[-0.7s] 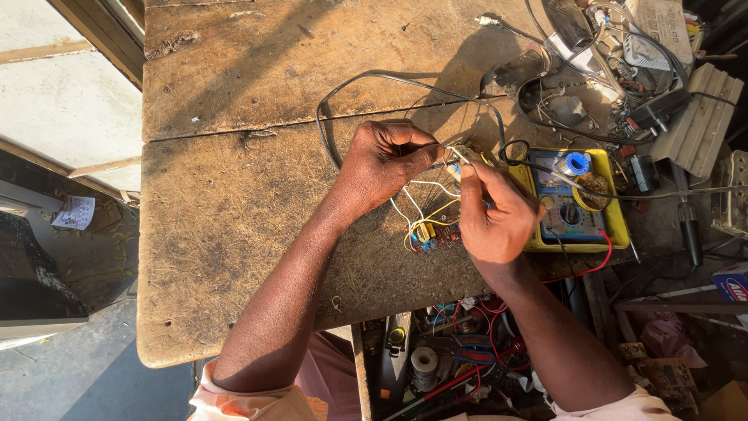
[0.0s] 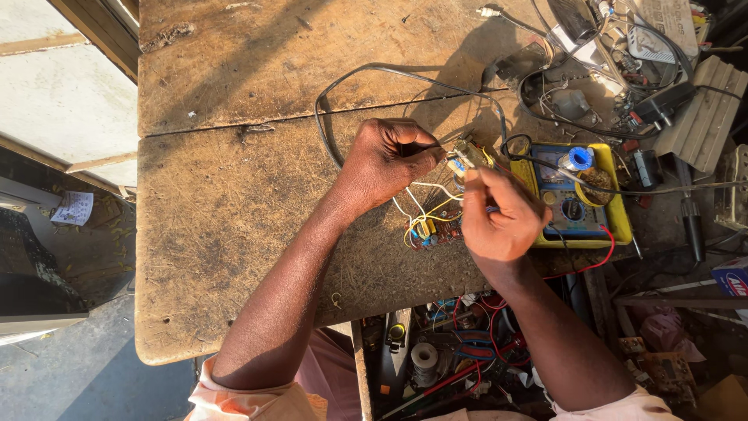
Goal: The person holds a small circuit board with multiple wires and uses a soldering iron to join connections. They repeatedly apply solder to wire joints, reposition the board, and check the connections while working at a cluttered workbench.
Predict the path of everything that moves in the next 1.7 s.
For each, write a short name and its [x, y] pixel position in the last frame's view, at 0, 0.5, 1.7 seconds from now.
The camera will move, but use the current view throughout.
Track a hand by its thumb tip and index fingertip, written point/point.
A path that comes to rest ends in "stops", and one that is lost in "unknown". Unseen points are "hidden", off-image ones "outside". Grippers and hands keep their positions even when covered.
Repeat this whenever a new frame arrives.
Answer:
white wire pair: [429, 185] [430, 186] [398, 167]
black power cord: [362, 68] [362, 67] [321, 98]
left hand: [438, 157]/[438, 152] [439, 157]/[437, 154] [403, 112]/[403, 115]
right hand: [476, 173]/[475, 165] [476, 172]/[476, 165] [521, 148]/[553, 111]

